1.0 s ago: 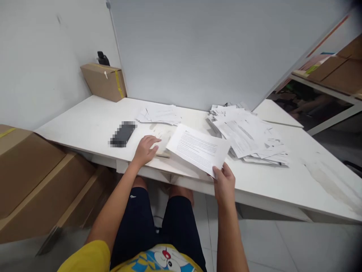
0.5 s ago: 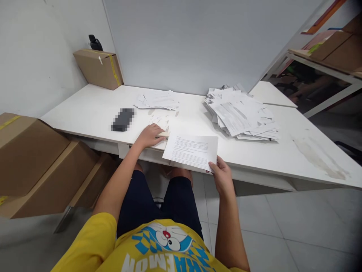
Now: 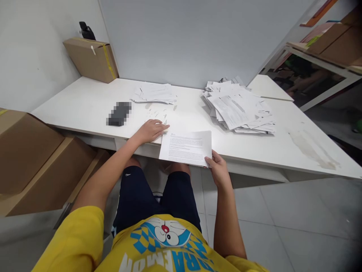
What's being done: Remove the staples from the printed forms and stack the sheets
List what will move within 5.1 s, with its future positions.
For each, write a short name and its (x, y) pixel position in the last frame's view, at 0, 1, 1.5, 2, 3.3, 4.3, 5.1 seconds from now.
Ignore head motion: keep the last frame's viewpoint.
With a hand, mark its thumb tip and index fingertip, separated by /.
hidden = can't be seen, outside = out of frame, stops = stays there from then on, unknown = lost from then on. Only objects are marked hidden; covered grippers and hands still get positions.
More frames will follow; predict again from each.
printed white paper form: (186, 147) (239, 99) (235, 103) stops
printed white paper form: (157, 92) (157, 92) (157, 92) (157, 92) (160, 95) (172, 90) (150, 92)
left hand: (163, 131)/(170, 127) (161, 131)/(167, 124) (161, 132)/(166, 125) (160, 133)/(165, 126) (160, 132)/(163, 126) stops
right hand: (205, 156)/(203, 148) (242, 110)/(252, 105) (173, 112)/(174, 109) (173, 99)/(173, 99) (179, 97)/(179, 95) (192, 100)/(194, 95) (164, 104)/(165, 100)

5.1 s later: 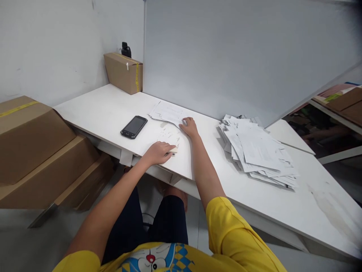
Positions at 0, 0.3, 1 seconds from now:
right hand: (180, 125)/(182, 121) (181, 124)/(182, 118) (193, 130)/(189, 131)

